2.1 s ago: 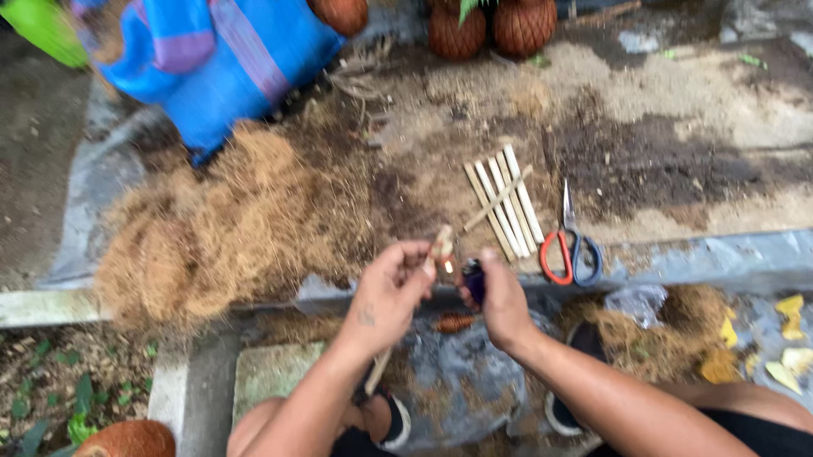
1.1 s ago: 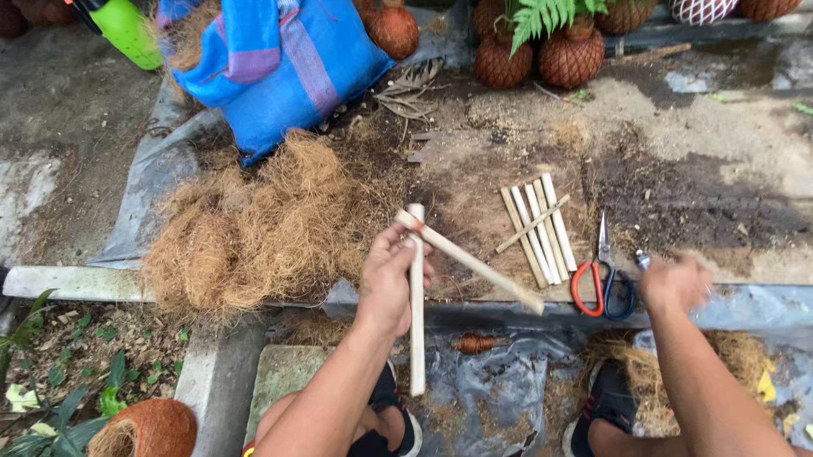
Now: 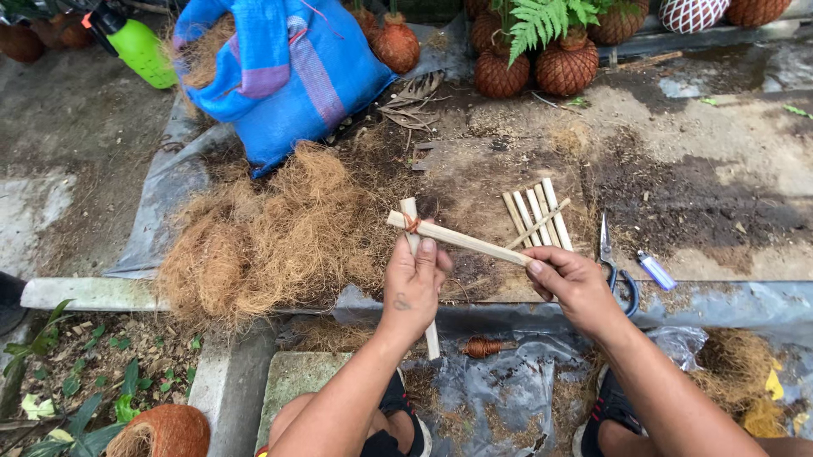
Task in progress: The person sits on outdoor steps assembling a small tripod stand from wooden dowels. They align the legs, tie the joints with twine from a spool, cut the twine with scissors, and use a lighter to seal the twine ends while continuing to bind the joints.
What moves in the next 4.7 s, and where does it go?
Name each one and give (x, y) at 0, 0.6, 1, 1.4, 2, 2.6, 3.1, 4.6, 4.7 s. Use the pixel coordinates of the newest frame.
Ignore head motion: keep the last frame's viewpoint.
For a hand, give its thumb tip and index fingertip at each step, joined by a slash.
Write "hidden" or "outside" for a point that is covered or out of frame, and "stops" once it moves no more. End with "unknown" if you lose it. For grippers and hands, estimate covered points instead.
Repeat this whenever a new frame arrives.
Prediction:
pair of wooden dowels tied with twine: (434, 248) (428, 255) (409, 242) (381, 233) (403, 218) (442, 232) (437, 246) (439, 326) (444, 328)
single wooden dowel: (556, 213) (556, 213) (556, 213) (559, 219) (614, 196) (521, 263) (517, 253) (477, 260) (480, 256)
left hand: (429, 240)/(438, 244) (424, 241)/(426, 256) (392, 227)/(403, 229) (374, 223)/(378, 230) (381, 212)/(389, 201) (425, 225)/(433, 214) (419, 234)/(429, 221) (393, 225)/(403, 223) (390, 232)/(399, 222)
right hand: (533, 267)/(519, 259) (534, 277)/(520, 267) (573, 238)/(559, 226) (564, 255)/(567, 256) (595, 215)/(600, 213) (510, 303)/(501, 298) (503, 305)/(494, 302) (561, 287)/(544, 268) (561, 281)/(546, 262)

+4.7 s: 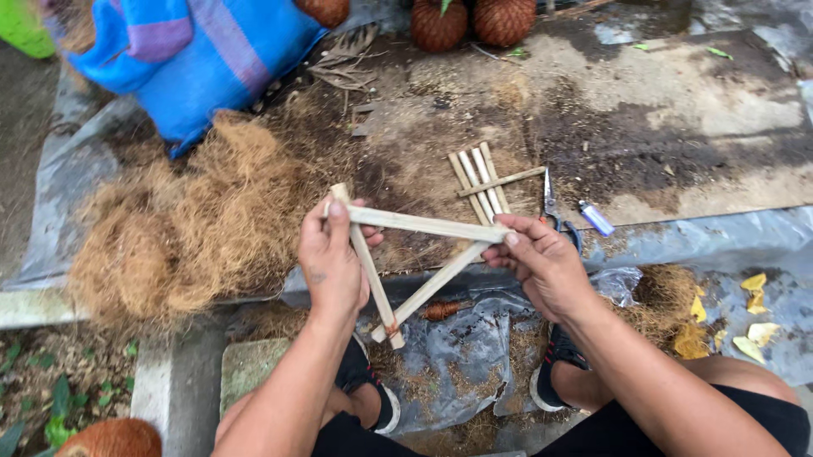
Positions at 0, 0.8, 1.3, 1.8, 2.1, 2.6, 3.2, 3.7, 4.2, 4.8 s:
pair of wooden dowels tied with twine: (400, 298) (420, 298) (433, 294) (435, 296) (435, 296) (449, 296) (454, 300) stops
single wooden dowel: (419, 223) (432, 229) (449, 222) (447, 224) (437, 227) (449, 224) (455, 224) (453, 225) (448, 227) (447, 230)
left hand: (332, 206)/(343, 195) (342, 227)/(352, 217) (373, 223)/(374, 201) (365, 225)/(374, 213) (358, 228)/(365, 224) (376, 225)/(369, 198) (380, 226)/(374, 199) (378, 228)/(372, 204) (369, 231)/(366, 211) (366, 235)/(362, 215)
right hand: (510, 238)/(496, 221) (526, 229)/(512, 209) (545, 221)/(534, 201) (544, 221)/(536, 198) (537, 223)/(527, 199) (550, 218)/(540, 199) (556, 215)/(546, 198) (554, 216)/(545, 199) (547, 221)/(538, 199) (548, 222)/(540, 200)

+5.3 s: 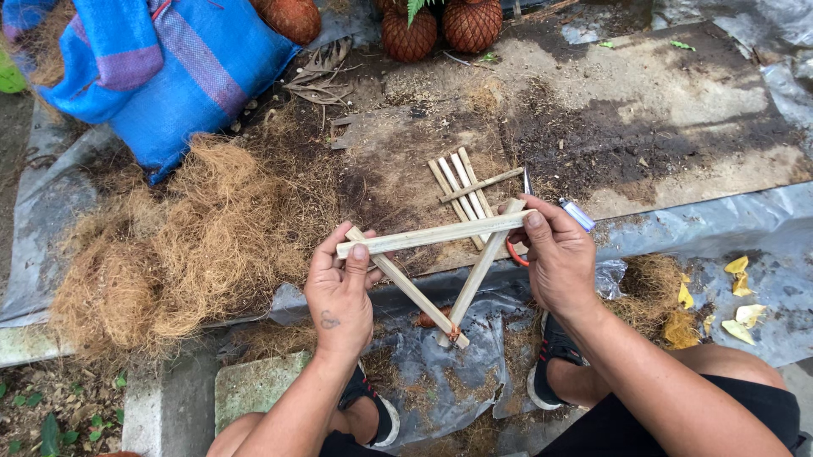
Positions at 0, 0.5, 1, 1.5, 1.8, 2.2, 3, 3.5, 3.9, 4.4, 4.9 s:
pair of wooden dowels tied with twine: (445, 302) (447, 303) (449, 307) (474, 350) (473, 356) (477, 358) (461, 354) (449, 345) (315, 287) (365, 320) (444, 334)
single wooden dowel: (436, 235) (440, 232) (446, 247) (450, 290) (452, 285) (449, 286) (449, 286) (446, 283) (262, 241) (342, 261) (427, 261)
left hand: (358, 248)/(351, 226) (365, 245)/(355, 220) (376, 255)/(360, 224) (453, 306)/(449, 282) (453, 293)/(454, 263) (460, 289)/(449, 277) (459, 292)/(454, 286) (454, 291)/(453, 281) (274, 246)/(264, 232) (356, 260)/(356, 249) (436, 264)/(428, 260)
right hand: (533, 216)/(522, 198) (538, 214)/(527, 198) (515, 230)/(510, 215) (466, 274)/(462, 260) (469, 273)/(463, 257) (470, 275)/(466, 260) (474, 272)/(465, 259) (469, 263)/(459, 252) (444, 237)/(442, 233) (418, 255)/(419, 250) (496, 254)/(492, 256)

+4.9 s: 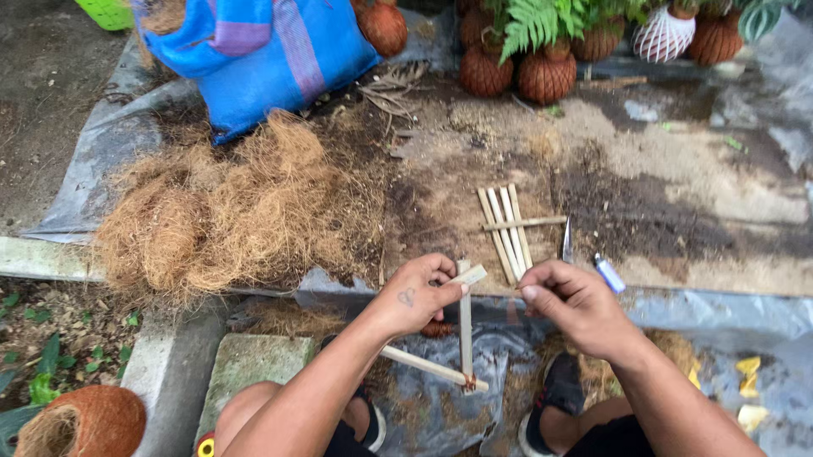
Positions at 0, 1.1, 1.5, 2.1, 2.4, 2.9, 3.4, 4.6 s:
pair of wooden dowels tied with twine: (455, 358) (447, 410) (443, 418) (431, 412) (423, 420) (405, 366) (421, 404) (398, 353)
single wooden dowel: (455, 283) (464, 328) (462, 330) (455, 334) (415, 350) (385, 308) (413, 338) (376, 304)
left hand: (464, 288)/(455, 283) (475, 335)/(470, 329) (468, 343)/(469, 335) (468, 341)/(464, 338) (476, 361)/(474, 351) (443, 304)/(437, 290) (472, 358)/(470, 347) (436, 304)/(432, 292)
right hand: (524, 294)/(519, 294) (491, 342)/(487, 328) (482, 342)/(487, 334) (492, 338)/(486, 329) (503, 324)/(498, 319) (469, 336)/(463, 333) (479, 313)/(475, 311) (471, 340)/(469, 341)

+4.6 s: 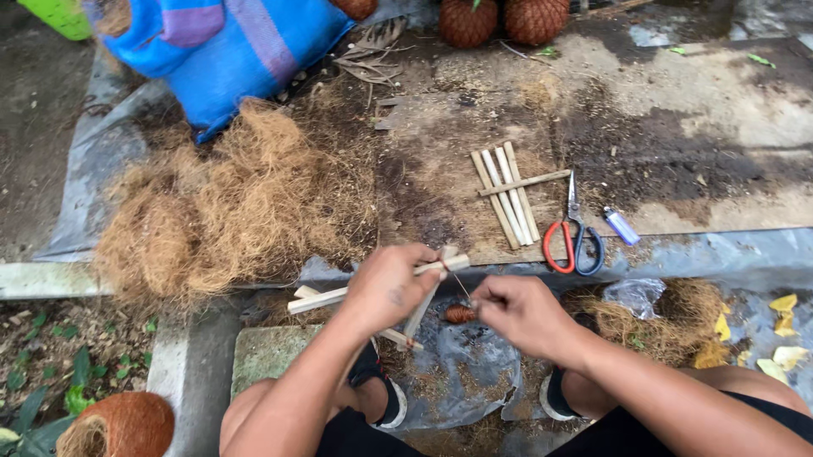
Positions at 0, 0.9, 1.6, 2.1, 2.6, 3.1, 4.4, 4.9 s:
pair of wooden dowels tied with twine: (406, 330) (421, 327) (417, 349) (432, 403) (425, 370) (425, 402) (424, 402) (448, 381)
single wooden dowel: (379, 284) (382, 271) (393, 292) (433, 332) (394, 298) (406, 317) (419, 321) (408, 304)
left hand: (438, 277)/(435, 265) (436, 249)/(436, 223) (448, 283)/(453, 256) (489, 345)/(490, 330) (450, 286)/(448, 264) (473, 323)/(480, 276) (478, 329)/(481, 268) (462, 293)/(461, 271)
right hand: (481, 308)/(479, 309) (492, 296)/(493, 288) (515, 333)/(496, 320) (491, 292)/(486, 283) (477, 301)/(474, 306) (494, 313)/(491, 305) (492, 307)/(487, 298) (489, 288)/(484, 287)

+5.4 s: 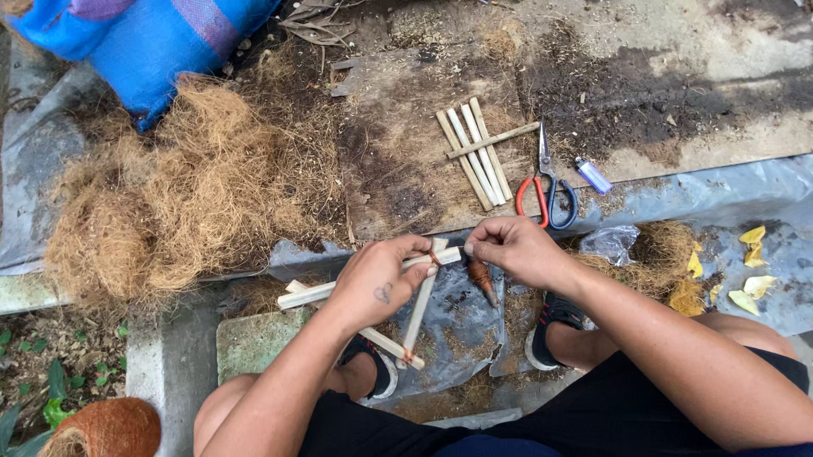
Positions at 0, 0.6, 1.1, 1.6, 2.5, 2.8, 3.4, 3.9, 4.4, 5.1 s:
pair of wooden dowels tied with twine: (401, 340) (400, 313) (437, 316) (416, 302) (381, 238) (420, 253) (433, 195) (455, 198) (376, 237) (376, 255)
single wooden dowel: (370, 278) (372, 271) (419, 237) (366, 266) (333, 209) (384, 211) (394, 155) (400, 218) (418, 225) (433, 274)
spool of orange twine: (480, 275) hidden hidden hidden (504, 227) (761, 292) (456, 258) (454, 247) (452, 183) (488, 213)
left hand: (431, 267)/(430, 247) (422, 247)/(421, 232) (434, 231)/(428, 221) (419, 233)/(413, 211) (359, 176)/(348, 159) (410, 186)/(406, 170) (409, 145)/(406, 126) (441, 196)/(424, 165) (457, 226)/(443, 194) (488, 291)/(493, 264)
right hand: (469, 250)/(467, 252) (462, 262)/(459, 267) (451, 283)/(443, 270) (484, 259)/(477, 250) (504, 233)/(511, 223) (805, 148)/(675, 113) (465, 248)/(452, 239) (453, 225)/(481, 189) (469, 216)/(460, 183) (498, 196)/(489, 206)

